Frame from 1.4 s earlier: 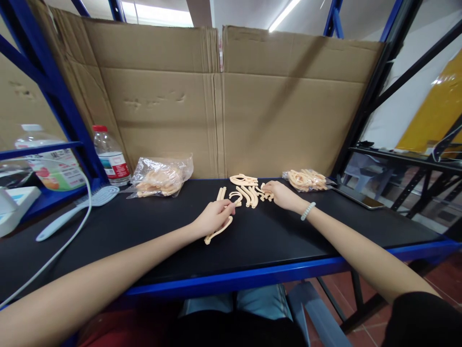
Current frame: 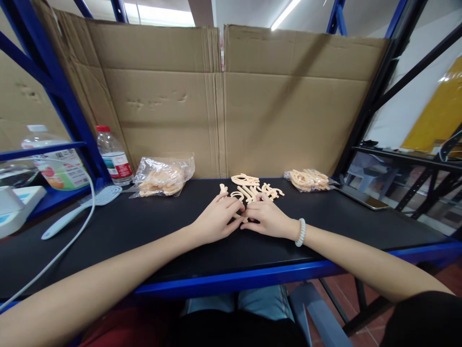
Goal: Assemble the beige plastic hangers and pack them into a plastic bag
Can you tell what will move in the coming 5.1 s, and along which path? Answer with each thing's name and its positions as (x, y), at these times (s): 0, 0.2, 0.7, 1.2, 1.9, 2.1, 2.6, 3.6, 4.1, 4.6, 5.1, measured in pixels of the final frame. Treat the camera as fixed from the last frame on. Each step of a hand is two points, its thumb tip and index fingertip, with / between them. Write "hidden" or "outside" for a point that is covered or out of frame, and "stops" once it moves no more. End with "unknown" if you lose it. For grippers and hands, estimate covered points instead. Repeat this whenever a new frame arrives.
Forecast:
beige folding plastic hanger: (237, 216) (238, 216) (240, 220) (226, 203) (219, 202) (220, 204) (221, 193) (225, 191) stops
left hand: (242, 219)/(244, 216) (243, 219)/(240, 219) (246, 224)/(239, 225) (243, 217)/(239, 221) (221, 207)/(225, 200) (228, 211)/(231, 199) (231, 213)/(234, 207) (229, 206)/(233, 202) (228, 208)/(233, 205) stops
right hand: (241, 227)/(247, 224) (241, 225)/(248, 222) (240, 232)/(256, 225) (244, 212)/(245, 218) (247, 202)/(245, 205) (249, 198)/(245, 196) (240, 206)/(235, 199) (254, 198)/(250, 191) (262, 200)/(257, 195) (262, 195)/(258, 191) (271, 173)/(267, 177)

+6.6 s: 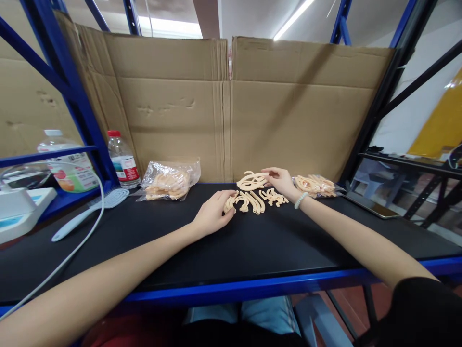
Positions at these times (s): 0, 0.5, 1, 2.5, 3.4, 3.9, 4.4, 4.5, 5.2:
beige folding plastic hanger: (252, 180) (244, 224) (240, 223) (241, 229) (236, 234) (231, 235) (229, 218) (229, 218) (238, 220)
left hand: (233, 209)/(237, 194) (247, 219)/(252, 210) (239, 204)/(241, 194) (249, 217)/(247, 226) (248, 218)/(241, 230) (248, 216)/(244, 227) (246, 205)/(245, 206) (245, 205)/(244, 202) (248, 211)/(251, 211)
right hand: (265, 176)/(260, 172) (255, 208)/(249, 198) (254, 214)/(254, 215) (254, 216)/(254, 219) (260, 234)/(260, 243) (280, 191)/(276, 185) (258, 212)/(248, 204) (252, 228)/(240, 221) (247, 235)/(244, 229)

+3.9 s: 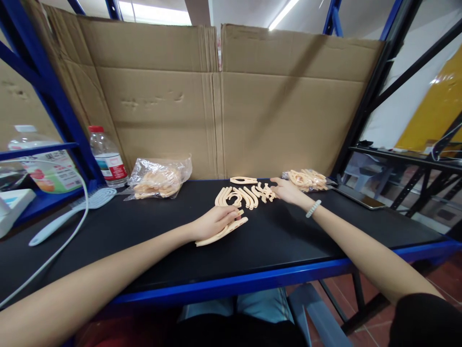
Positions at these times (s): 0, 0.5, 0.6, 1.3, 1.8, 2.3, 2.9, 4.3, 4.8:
beige folding plastic hanger: (222, 232) (219, 215) (220, 215) (229, 217) (230, 217) (227, 220) (231, 222) (232, 216) (233, 215)
left hand: (239, 212)/(235, 224) (237, 201)/(236, 202) (235, 201)/(235, 199) (239, 207)/(242, 207) (238, 202)/(236, 212) (233, 204)/(232, 214) (238, 205)/(235, 216) (237, 205)/(236, 206) (236, 205)/(237, 203)
right hand: (272, 187)/(268, 180) (249, 208)/(239, 201) (243, 224)/(231, 218) (239, 231)/(236, 226) (247, 223)/(244, 227) (250, 210)/(247, 217) (259, 206)/(247, 202) (245, 222)/(240, 222) (244, 214)/(235, 204)

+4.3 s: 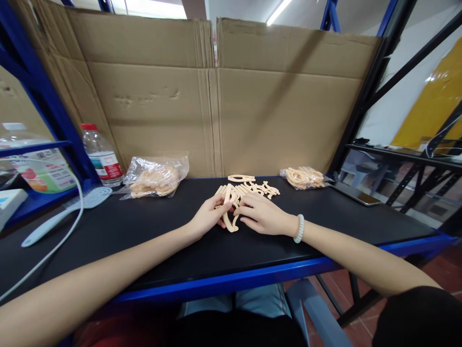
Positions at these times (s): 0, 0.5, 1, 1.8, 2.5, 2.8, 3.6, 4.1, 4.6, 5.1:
beige folding plastic hanger: (230, 214) (231, 213) (230, 217) (228, 218) (213, 226) (215, 226) (225, 220) (234, 212) (237, 220) (238, 220)
left hand: (235, 203)/(234, 204) (234, 203)/(235, 201) (229, 202)/(232, 203) (235, 215)/(228, 218) (230, 201)/(228, 213) (229, 198)/(228, 207) (229, 193)/(221, 198) (229, 205)/(236, 201) (236, 219)/(232, 221) (236, 220)/(233, 222)
right hand: (243, 219)/(238, 220) (242, 212)/(232, 201) (247, 194)/(246, 194) (239, 213)/(243, 222) (268, 177)/(257, 177) (272, 194)/(261, 198) (237, 238)/(233, 229) (238, 224)/(246, 221) (237, 227)/(244, 223) (236, 229)/(243, 227)

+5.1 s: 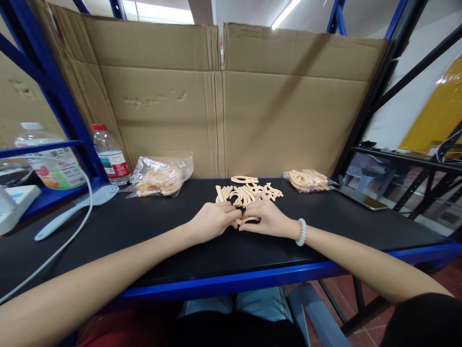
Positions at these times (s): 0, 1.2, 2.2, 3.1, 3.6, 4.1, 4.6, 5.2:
beige folding plastic hanger: (240, 221) (218, 201) (220, 191) hidden hidden hidden hidden hidden
bunch of small beige hanger hooks: (271, 192) (271, 192) (271, 192) (270, 192) (267, 190) (272, 182) (278, 185) (278, 185)
left hand: (239, 221)/(236, 222) (221, 210)/(221, 207) (225, 208)/(230, 206) stops
right hand: (239, 230)/(245, 228) (248, 195)/(245, 196) (249, 209)/(246, 203) (264, 196)/(258, 190) (260, 199)/(257, 192) (269, 189)/(269, 185) (249, 200)/(244, 187) (246, 201)/(242, 190)

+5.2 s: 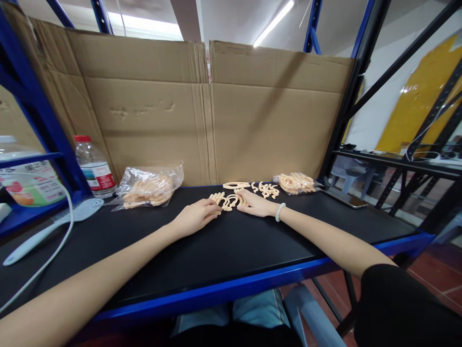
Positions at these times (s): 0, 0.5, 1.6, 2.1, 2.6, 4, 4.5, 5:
beige folding plastic hanger: (236, 185) (236, 185) (236, 185) (236, 185) (234, 185) (224, 234) (226, 223) (226, 218)
bunch of curved beige hanger arms: (243, 199) (247, 199) (247, 196) (251, 197) (251, 193) stops
left hand: (218, 215)/(222, 213) (218, 215)/(222, 212) (217, 207)/(221, 205) (216, 208)/(221, 205) (214, 208)/(220, 205) (232, 227)/(234, 213) (225, 208)/(223, 210) (216, 200)/(213, 205)
right hand: (238, 208)/(234, 196) (238, 209)/(232, 194) (236, 200)/(233, 196) (244, 198)/(243, 198) (241, 186)/(238, 184) (235, 211)/(233, 203) (233, 214)/(231, 210) (241, 213)/(245, 214)

